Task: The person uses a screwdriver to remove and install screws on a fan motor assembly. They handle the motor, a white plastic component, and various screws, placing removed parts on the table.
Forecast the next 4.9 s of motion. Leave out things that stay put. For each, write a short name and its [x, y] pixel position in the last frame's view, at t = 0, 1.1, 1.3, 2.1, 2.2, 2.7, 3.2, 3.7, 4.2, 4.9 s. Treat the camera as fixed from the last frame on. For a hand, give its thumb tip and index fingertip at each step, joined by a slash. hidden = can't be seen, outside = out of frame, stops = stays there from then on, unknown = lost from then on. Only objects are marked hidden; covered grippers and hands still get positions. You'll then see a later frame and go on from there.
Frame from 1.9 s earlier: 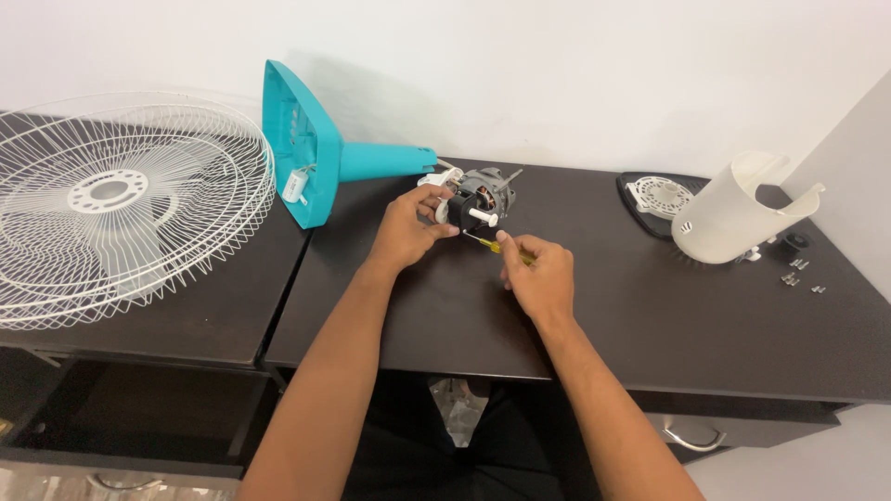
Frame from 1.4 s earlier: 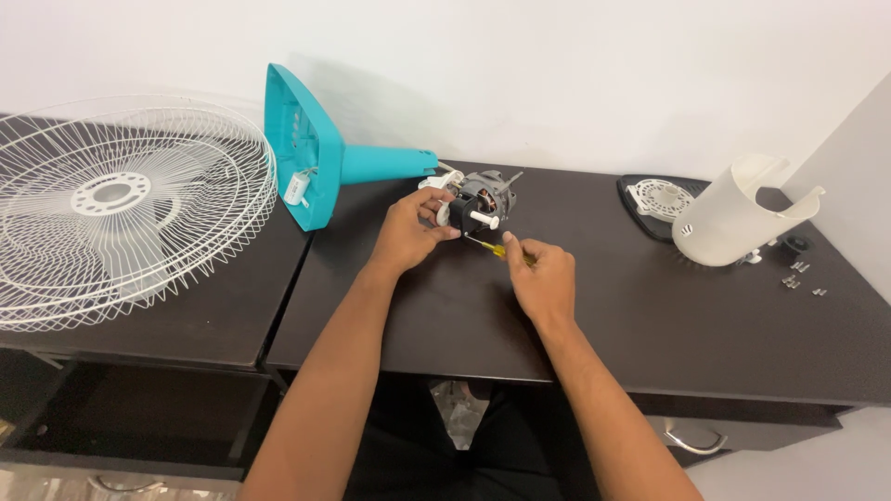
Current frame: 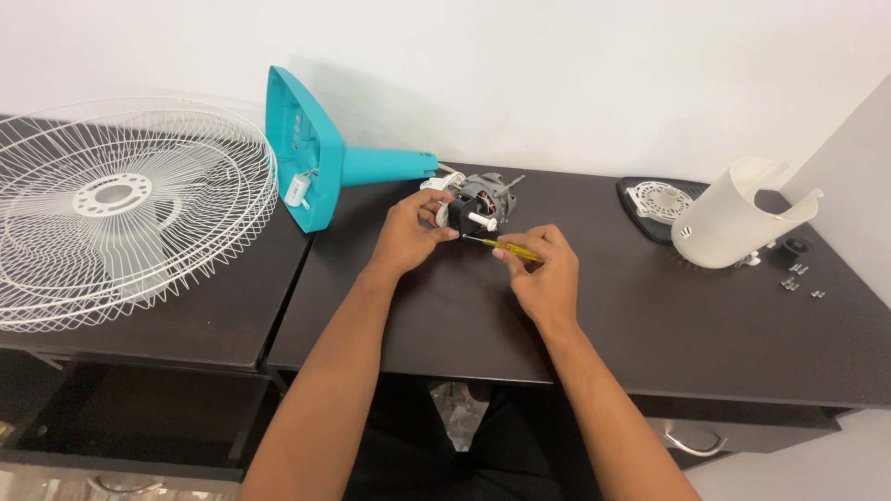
yellow-handled screwdriver: [507, 246] [506, 246] [507, 251] [501, 250] [500, 249] [505, 249] [506, 249] [510, 243] [510, 238] [523, 235]
left hand: [454, 236]/[451, 202] [454, 234]/[450, 201] [454, 235]/[451, 202] [453, 235]/[450, 200] [453, 235]/[450, 200] [454, 234]/[450, 202] [455, 235]/[450, 201] [457, 239]/[454, 196] [473, 252]/[470, 200] [480, 260]/[470, 203]
right hand: [497, 252]/[500, 238] [497, 245]/[500, 230] [500, 247]/[502, 252] [501, 247]/[501, 245] [497, 246]/[502, 250] [494, 252]/[500, 238] [498, 251]/[502, 242] [507, 247]/[508, 238] [511, 246]/[516, 245] [507, 237]/[523, 235]

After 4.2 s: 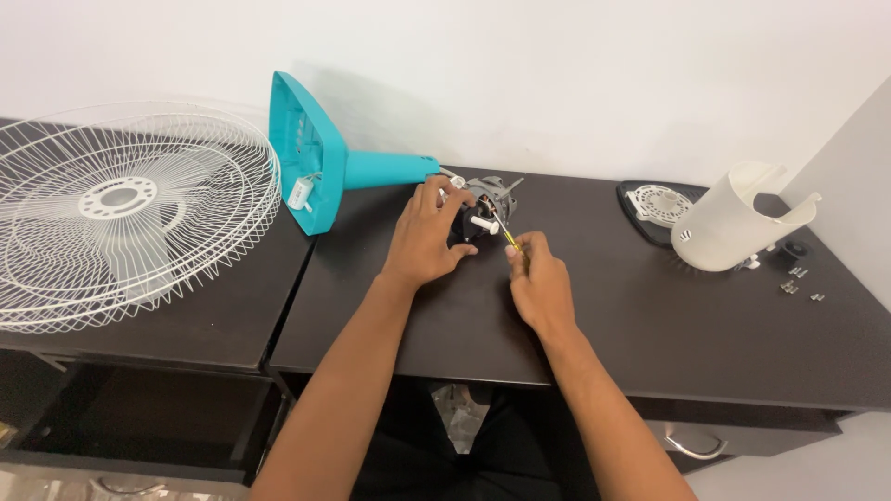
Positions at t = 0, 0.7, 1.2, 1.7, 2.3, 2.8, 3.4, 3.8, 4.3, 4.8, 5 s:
yellow-handled screwdriver: [511, 241] [524, 237] [508, 230] [518, 235] [503, 262] [506, 262] [508, 240] [515, 233] [533, 239] [556, 235] [557, 235]
white oscillation pin with black cover plate: [482, 223] [483, 223] [483, 221] [484, 223] [484, 224] [485, 224] [484, 224] [486, 225] [494, 227] [514, 222] [511, 225]
small white plastic gear: hidden hidden hidden hidden hidden hidden hidden hidden [479, 223] [500, 217] [496, 225]
small metal screw: [468, 239] [468, 239] [468, 239] [468, 239] [468, 239] hidden hidden hidden [486, 248] [507, 244] [505, 248]
left hand: [475, 254]/[472, 203] [481, 262]/[472, 206] [467, 246]/[468, 201] [461, 243]/[467, 202] [470, 252]/[471, 202] [469, 252]/[472, 203] [471, 253]/[471, 207] [472, 253]/[472, 208] [473, 252]/[469, 208] [465, 246]/[490, 199] [494, 243]/[510, 215]
right hand: [512, 248]/[517, 247] [509, 239]/[524, 238] [490, 233]/[502, 220] [493, 237]/[519, 229] [498, 257]/[507, 264] [499, 252]/[505, 255] [491, 238]/[502, 222] [498, 233]/[503, 222] [514, 235]/[518, 228] [540, 231]/[540, 223] [538, 232]/[539, 222]

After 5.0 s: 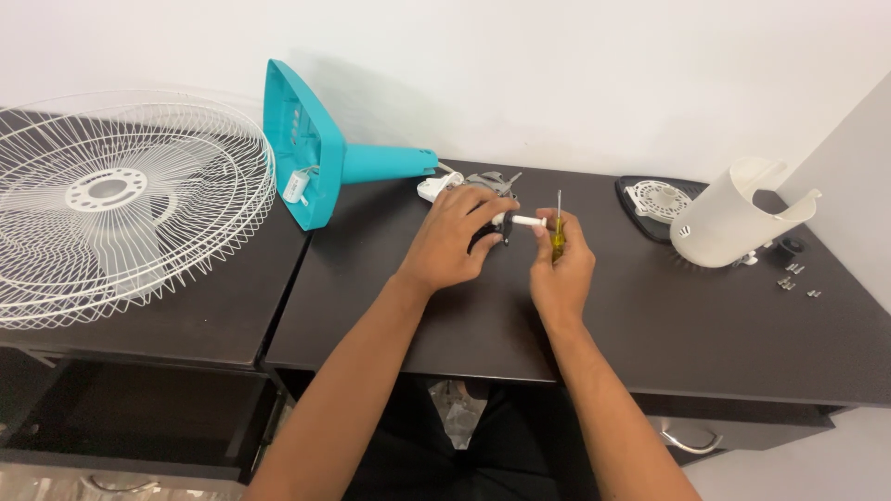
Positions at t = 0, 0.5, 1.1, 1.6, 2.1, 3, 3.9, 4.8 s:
yellow-handled screwdriver: [558, 230] [552, 235] [539, 240] [533, 242] [535, 240] [524, 241] [723, 282] outside
white oscillation pin with black cover plate: [512, 218] [506, 216] [508, 212] [507, 215] [509, 217] [507, 219] [553, 238] [800, 304]
small white plastic gear: [497, 218] [490, 216] [494, 215] [497, 221] [499, 222] hidden [539, 238] [781, 302]
left hand: [495, 238]/[512, 208] [494, 223]/[501, 206] [499, 225]/[502, 205] [507, 232]/[501, 212] [510, 234]/[505, 217] [488, 220]/[500, 210] [553, 248]/[553, 231] [816, 312]/[778, 284]
right hand: [539, 227]/[541, 216] [520, 236]/[539, 218] [509, 238]/[532, 224] [507, 236]/[530, 221] [511, 237]/[527, 227] [500, 244]/[508, 248] [688, 278]/[695, 275] [867, 315]/[882, 313]

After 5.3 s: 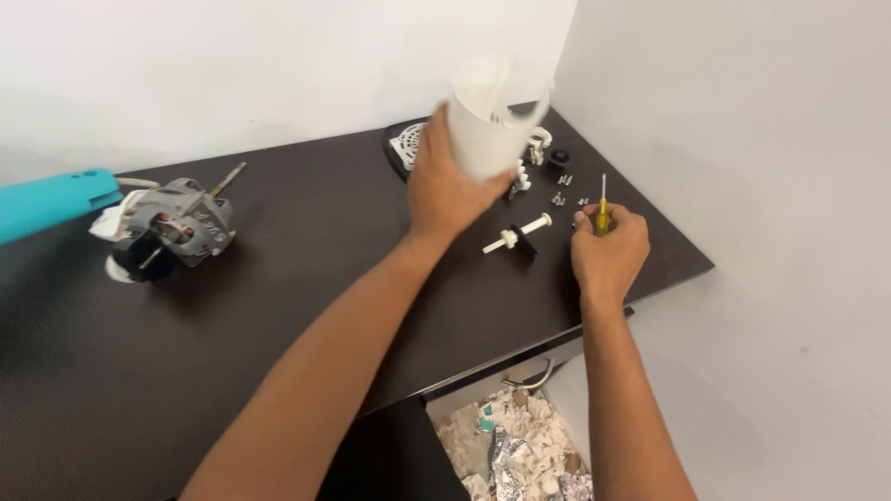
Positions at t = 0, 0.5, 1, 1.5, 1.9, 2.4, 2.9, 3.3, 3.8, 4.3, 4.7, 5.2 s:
yellow-handled screwdriver: [603, 212] [604, 208] [640, 217] [597, 217] [556, 220] [474, 217] [473, 225] [450, 233] [468, 221] [465, 223] [463, 225] [444, 237]
white plastic motor housing: [491, 118] [495, 74] [490, 100] stops
white oscillation pin with black cover plate: [518, 235] [518, 235] [518, 235] [512, 246] [504, 245] [440, 241] [433, 226] [421, 228] [438, 221] [438, 225] [437, 227] [421, 226]
small white plastic gear: [508, 238] [508, 238] [508, 238] [502, 249] [494, 248] [436, 246] [422, 237] [408, 238] [389, 232] [384, 237] [398, 234] [407, 243]
left hand: [515, 171]/[443, 102] [530, 111]/[470, 63] [510, 134]/[474, 91] [482, 261]/[477, 248] [444, 275]/[436, 235] [427, 247]/[424, 235] [417, 238]/[408, 229] [419, 244]/[407, 232] [399, 239]/[393, 220] [385, 236]/[380, 229] [372, 254]/[362, 202] [410, 240]/[403, 248]
right hand: [580, 216]/[589, 216] [584, 211]/[591, 213] [625, 203]/[622, 213] [566, 207]/[572, 222] [528, 214]/[531, 232] [449, 212]/[455, 224] [441, 235]/[444, 222] [426, 239]/[434, 226] [445, 224]/[458, 217] [445, 226]/[456, 222] [444, 227]/[456, 223] [422, 239]/[434, 226]

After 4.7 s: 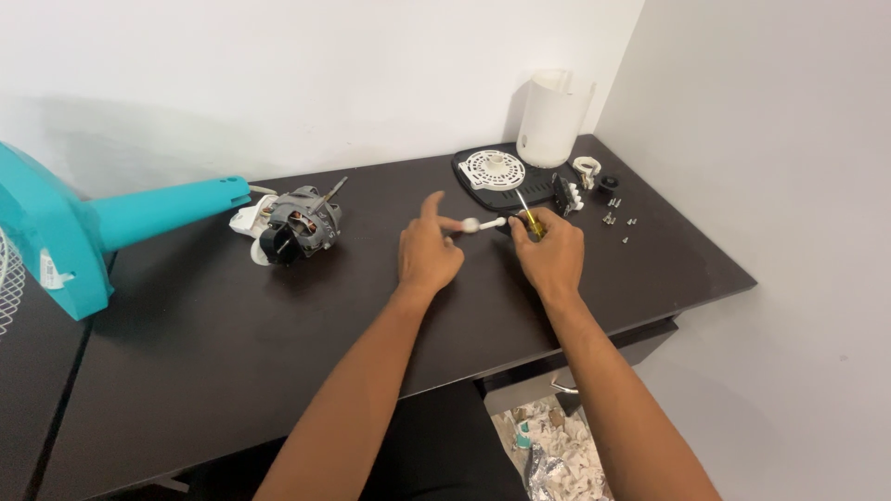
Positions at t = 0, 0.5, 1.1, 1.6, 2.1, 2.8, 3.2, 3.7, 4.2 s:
yellow-handled screwdriver: [530, 218] [515, 227] [527, 225] [517, 229] stops
white oscillation pin with black cover plate: [504, 221] [491, 219] [495, 217] [483, 216] [484, 213] [489, 217] stops
small white plastic gear: [471, 225] [481, 231] [480, 236] [532, 212] [532, 212] hidden hidden hidden hidden
left hand: [446, 241]/[442, 196] [485, 228]/[476, 236] [482, 234]/[476, 228] [479, 244]/[481, 211] [476, 237]/[480, 205] [489, 237]/[487, 211] [490, 228]/[491, 211] stops
right hand: [514, 219]/[524, 217] [496, 227]/[506, 217] [501, 225]/[510, 216] [492, 234]/[494, 219] [493, 233]/[496, 217] [479, 250]/[497, 213] [483, 243]/[499, 211] [487, 234]/[495, 211] [489, 235]/[498, 208]

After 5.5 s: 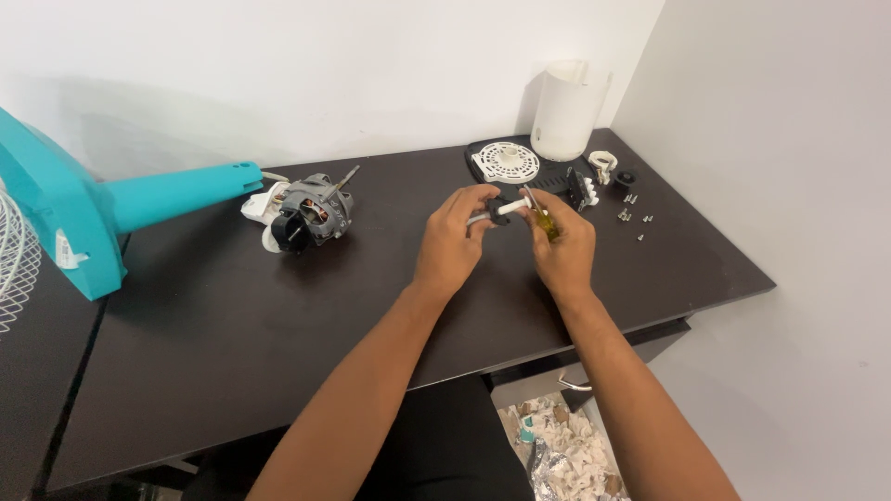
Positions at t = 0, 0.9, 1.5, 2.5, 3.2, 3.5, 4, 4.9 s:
yellow-handled screwdriver: [542, 216] [556, 208] [557, 213] [551, 217] [548, 215] [544, 220] [569, 208] [571, 215]
white oscillation pin with black cover plate: [500, 210] [506, 206] [500, 205] [505, 214] [505, 218] [502, 227] [529, 224] [528, 232]
left hand: [491, 220]/[493, 189] [522, 221]/[500, 182] [513, 218]/[496, 185] [494, 215]/[494, 221] [485, 225]/[488, 228] [484, 226]/[485, 241] [518, 237]/[511, 236] [517, 227]/[507, 252]
right hand: [524, 211]/[527, 189] [534, 199]/[535, 193] [532, 203]/[535, 194] [528, 203]/[528, 195] [530, 209]/[528, 210] [522, 215]/[523, 217] [547, 194]/[551, 240] [550, 200]/[545, 238]

